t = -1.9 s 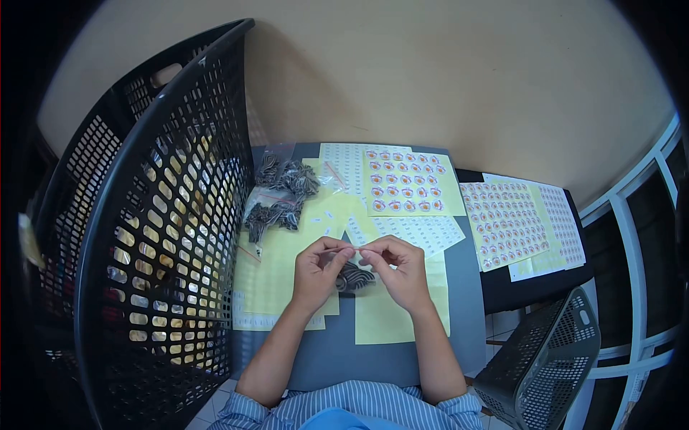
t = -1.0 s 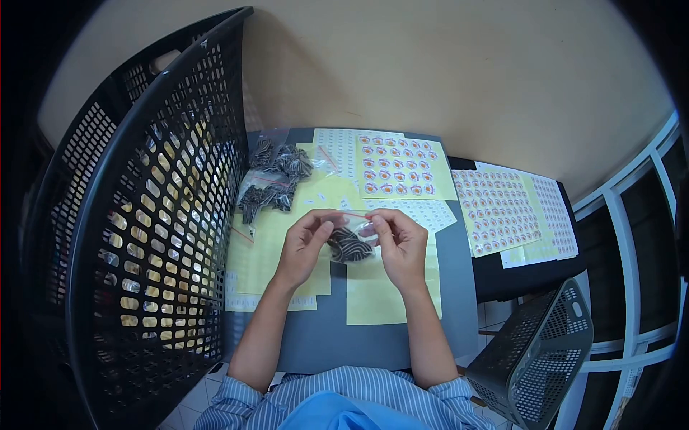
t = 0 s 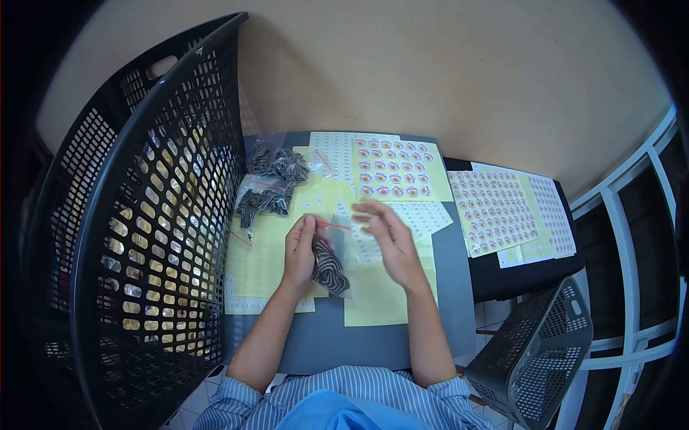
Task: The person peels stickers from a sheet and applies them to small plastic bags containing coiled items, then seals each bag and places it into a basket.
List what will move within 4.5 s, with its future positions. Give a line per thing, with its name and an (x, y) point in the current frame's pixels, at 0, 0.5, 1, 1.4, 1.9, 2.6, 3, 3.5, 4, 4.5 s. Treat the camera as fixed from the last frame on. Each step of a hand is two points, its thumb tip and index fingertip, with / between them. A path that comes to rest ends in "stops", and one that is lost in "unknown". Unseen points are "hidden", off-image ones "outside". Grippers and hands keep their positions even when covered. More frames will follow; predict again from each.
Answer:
zip bag of dark striped coils: (329, 261) (320, 253) (321, 253) (320, 253) (325, 254) (340, 243) (336, 245) (337, 246) (340, 243) (358, 232)
small white label: hidden hidden hidden hidden hidden (332, 213) (332, 215) (323, 217) (315, 218) hidden
left hand: (311, 219)/(328, 227) (313, 214)/(317, 223) (319, 214)/(323, 223) (317, 213)/(321, 222) (320, 216)/(325, 222) (328, 222)/(339, 210) (327, 222)/(339, 210) (327, 218)/(340, 215) (320, 216)/(327, 215) (373, 208)/(376, 203)
right hand: (366, 223)/(362, 211) (367, 243)/(381, 219) (369, 241)/(375, 223) (369, 241)/(373, 226) (371, 239)/(374, 226) (340, 215)/(343, 214) (337, 216)/(340, 216) (335, 218)/(341, 221) (415, 182)/(419, 181) (432, 155)/(426, 147)

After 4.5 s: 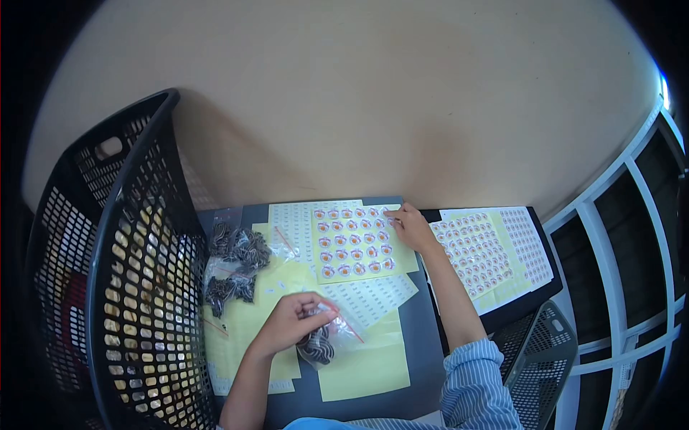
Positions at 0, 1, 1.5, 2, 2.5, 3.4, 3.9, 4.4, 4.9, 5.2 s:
zip bag of dark striped coils: (321, 340) (364, 268) (363, 267) (361, 267) (361, 268) (373, 258) (337, 298) (307, 336) (305, 340) (303, 342)
round pink and orange sticker: (383, 210) (387, 211) (385, 211) (385, 211) (386, 205) (415, 252) (368, 294) (307, 341) stops
left hand: (333, 316)/(336, 306) (383, 251)/(387, 223) (383, 250)/(389, 222) (384, 250)/(389, 223) (381, 251)/(386, 223) (379, 229)/(383, 207) (330, 307)/(333, 285) (293, 337)/(303, 320) (290, 342)/(301, 323) (288, 343)/(300, 324)
right hand: (396, 220)/(389, 212) (392, 216)/(390, 212) (390, 209)/(390, 209) (391, 206)/(391, 207) (393, 202)/(394, 204) (423, 246)/(417, 241) (367, 294)/(352, 282) (318, 341)/(317, 338) (316, 344)/(314, 340) (313, 345)/(311, 341)

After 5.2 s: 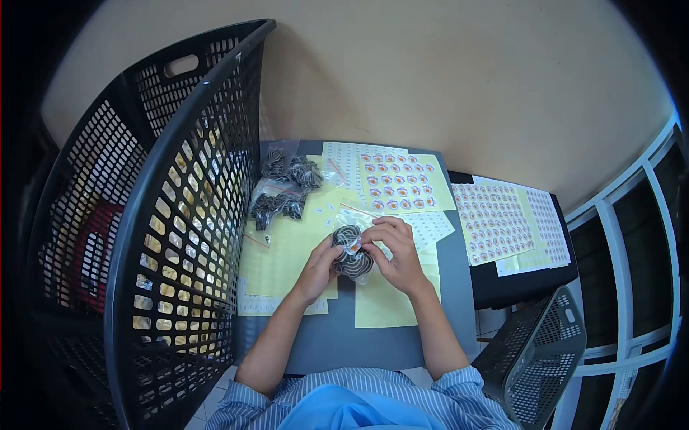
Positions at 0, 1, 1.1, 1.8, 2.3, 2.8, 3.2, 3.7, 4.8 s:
zip bag of dark striped coils: (352, 248) (347, 236) (345, 235) (350, 238) (350, 239) (349, 242) (349, 244) (355, 245) (348, 245)
small white label: hidden (336, 208) (332, 208) hidden hidden (331, 223) (329, 220) (336, 221) (334, 219)
left hand: (339, 246)/(351, 232) (348, 244)/(349, 228) (346, 241)/(346, 228) (359, 256)/(349, 226) (359, 259)/(350, 226) (357, 253)/(349, 232) (345, 243)/(348, 232) (354, 250)/(352, 228) (355, 255)/(351, 230)
right hand: (365, 248)/(364, 242) (363, 245)/(367, 239) (361, 245)/(363, 240) (368, 242)/(373, 243) (365, 244)/(372, 244) (359, 246)/(373, 251) (357, 247)/(380, 237) (363, 238)/(385, 232) (357, 243)/(376, 219)

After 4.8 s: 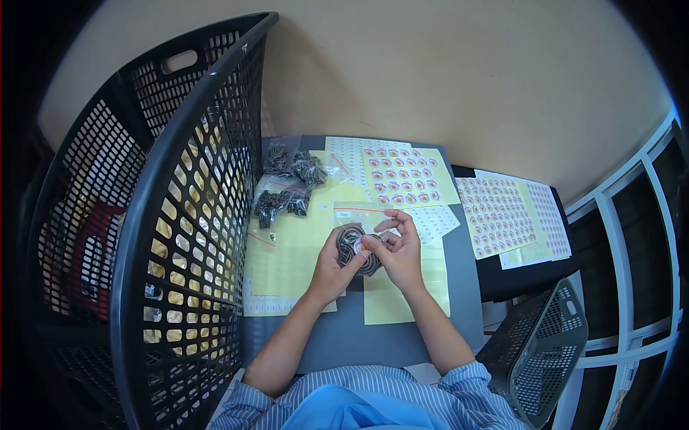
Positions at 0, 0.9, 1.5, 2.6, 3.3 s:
zip bag of dark striped coils: (357, 242) (564, 313) hidden hidden hidden
zip bag of dark striped coils: (310, 169) (310, 169) (318, 173) (364, 267) (363, 256)
round pink and orange sticker: (362, 247) (559, 318) hidden hidden hidden
left hand: (365, 251)/(359, 226) (334, 235)/(332, 214) (320, 184)/(316, 162) (364, 247)/(363, 240) (343, 236)/(353, 239)
right hand: (366, 239)/(384, 214) (558, 324)/(566, 326) (536, 382)/(534, 392) (369, 247)/(367, 241) (379, 247)/(364, 240)

